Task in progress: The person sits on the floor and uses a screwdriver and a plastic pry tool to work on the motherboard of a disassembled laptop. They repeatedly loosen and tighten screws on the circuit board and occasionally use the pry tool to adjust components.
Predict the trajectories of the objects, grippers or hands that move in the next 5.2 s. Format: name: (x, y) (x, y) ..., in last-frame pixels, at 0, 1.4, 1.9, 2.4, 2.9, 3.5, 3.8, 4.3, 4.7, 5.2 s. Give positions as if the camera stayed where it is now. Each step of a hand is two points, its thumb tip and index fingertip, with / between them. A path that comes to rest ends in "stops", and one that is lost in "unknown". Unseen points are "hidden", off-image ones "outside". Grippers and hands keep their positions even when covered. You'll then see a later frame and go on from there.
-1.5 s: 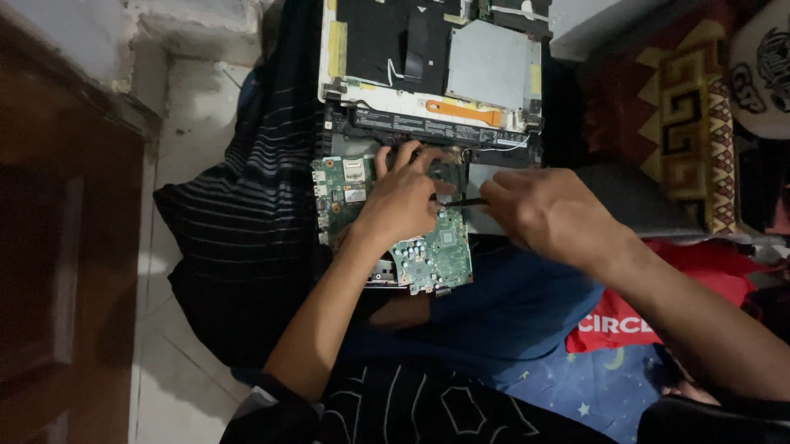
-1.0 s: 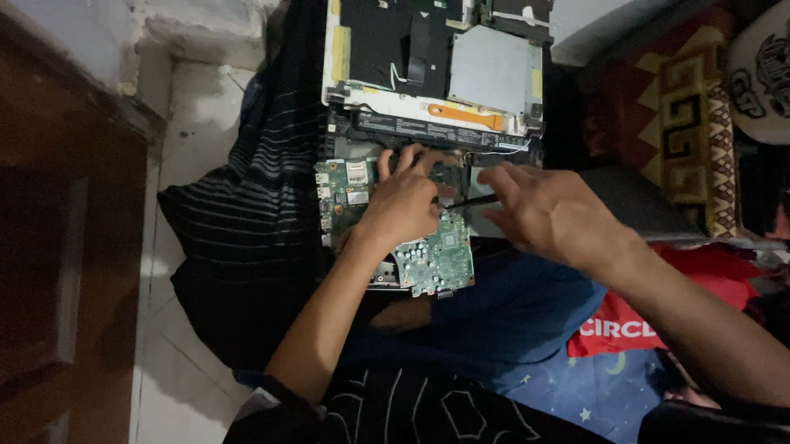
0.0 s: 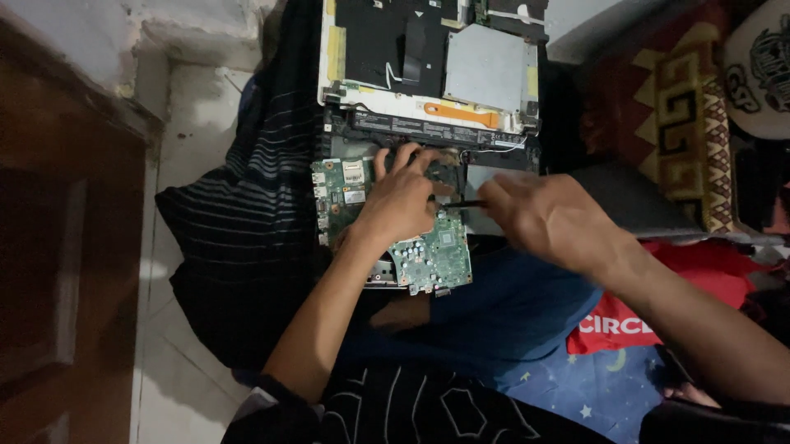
black screwdriver: (476, 203) (478, 205) (482, 204) (483, 233) hidden hidden hidden hidden hidden (588, 283)
left hand: (432, 209)/(428, 207) (432, 208)/(430, 207) (433, 206)/(432, 205) (436, 201)/(442, 192) (437, 201)/(452, 192) (448, 192)/(458, 187) (449, 192)/(460, 185) (445, 196)/(454, 188) (438, 201)/(454, 195) (432, 205)/(447, 195)
right hand: (475, 212)/(501, 219) (477, 212)/(502, 217) (491, 211)/(504, 207) (477, 244)/(493, 234) (437, 341)/(432, 342) (408, 333)/(388, 325) (411, 332)/(394, 327) (409, 339)/(396, 335) (491, 362)/(490, 365) (625, 281)/(624, 278)

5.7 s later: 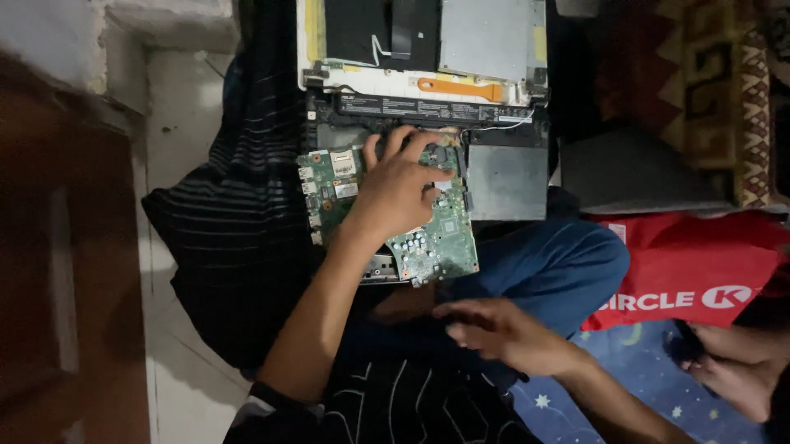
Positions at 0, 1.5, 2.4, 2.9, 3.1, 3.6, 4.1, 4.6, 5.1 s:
black screwdriver: (467, 319) (466, 197) (467, 199) (464, 186) (464, 191) (456, 188) (451, 191) (465, 185) (459, 191)
right hand: (449, 327)/(428, 317) (497, 210)/(491, 208) (496, 212)/(492, 213) (493, 193)/(493, 189) (480, 201)/(488, 200) (477, 194)/(495, 193) (473, 199)/(484, 204) (492, 187)/(495, 193) (476, 202)/(488, 201)

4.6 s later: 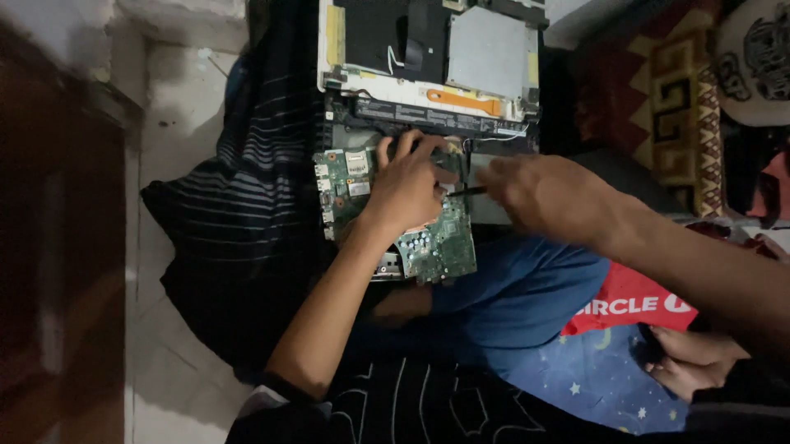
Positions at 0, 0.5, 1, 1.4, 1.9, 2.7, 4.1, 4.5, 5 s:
black screwdriver: (475, 190) (469, 196) (473, 198) (463, 179) (463, 191) (536, 189) (587, 251) stops
green laptop motherboard: (396, 212) (394, 209) (395, 212) (394, 208) (394, 208) (413, 206) (442, 193) stops
left hand: (446, 191)/(441, 189) (444, 192)/(450, 184) (445, 193)/(450, 186) (440, 189)/(452, 184) (441, 189)/(449, 183) (447, 184)/(457, 178) (556, 209)/(557, 214) (556, 212)/(554, 222) (544, 222)/(541, 230)
right hand: (501, 192)/(503, 199) (486, 206)/(496, 206) (491, 208)/(500, 207) (485, 199)/(498, 200) (466, 192)/(495, 203) (551, 196)/(552, 194) (611, 268)/(616, 260) (618, 272)/(623, 263) (618, 267)/(615, 251)

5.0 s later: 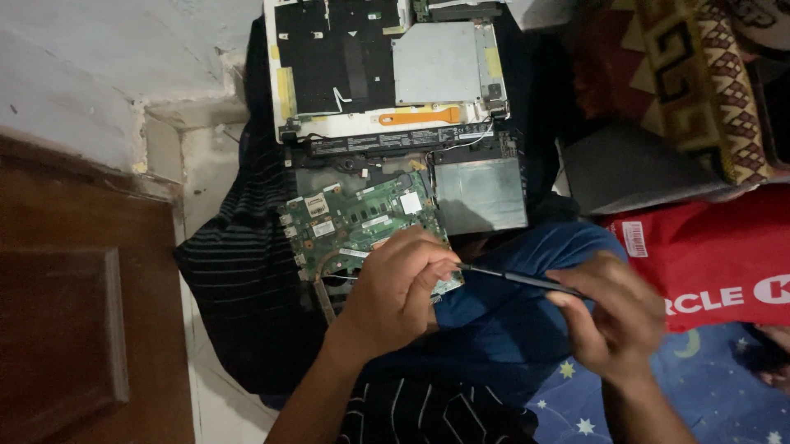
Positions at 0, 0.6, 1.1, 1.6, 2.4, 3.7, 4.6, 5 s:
black screwdriver: (523, 280) (515, 250) (456, 186) (460, 178) (463, 182) (419, 181) (419, 180) (419, 175)
left hand: (442, 263)/(455, 267) (406, 227)/(413, 207) (419, 199)/(403, 167) (422, 209)/(412, 195) stops
right hand: (554, 295)/(555, 276) (535, 263)/(543, 248) (469, 185)/(460, 178) (470, 180)/(470, 167) (473, 183)/(472, 173) (419, 180)/(446, 177) (425, 181)/(439, 174) (427, 175)/(445, 173)

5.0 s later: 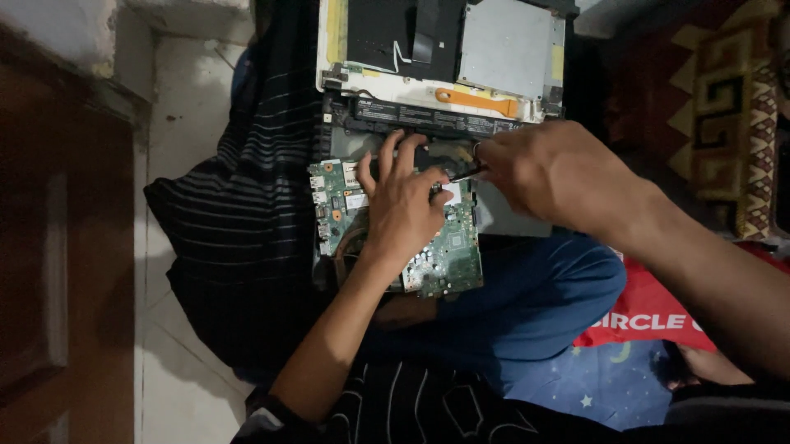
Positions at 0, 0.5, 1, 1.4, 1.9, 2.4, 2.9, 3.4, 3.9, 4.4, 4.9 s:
right hand: (484, 174)/(507, 177) (467, 181)/(491, 178) (483, 173)/(494, 166) (471, 167)/(481, 167) (475, 176)/(493, 175) (473, 199)/(495, 189) (491, 175)/(509, 169) (483, 174)/(501, 173) (486, 181)/(500, 179) (479, 181)/(495, 178) (501, 166)/(524, 188)

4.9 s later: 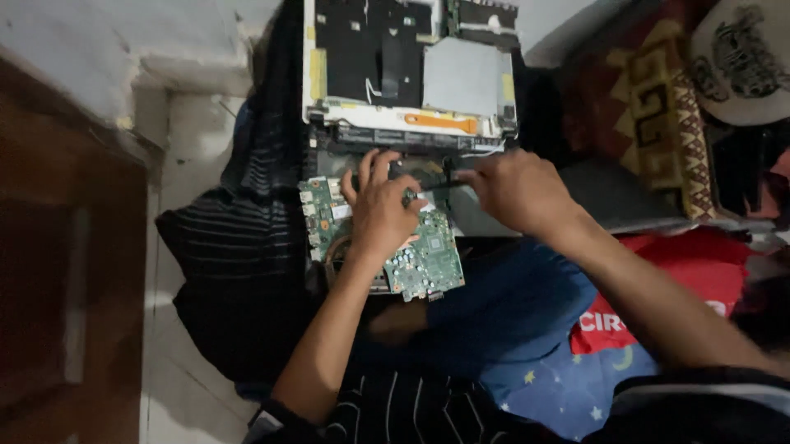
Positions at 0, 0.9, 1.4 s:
black screwdriver: (452, 184) (504, 202) (507, 206)
left hand: (424, 202)/(414, 197) (337, 234)/(323, 230) (334, 235)/(315, 219)
right hand: (464, 173)/(488, 192) (504, 217)/(521, 216) (445, 269)/(469, 233)

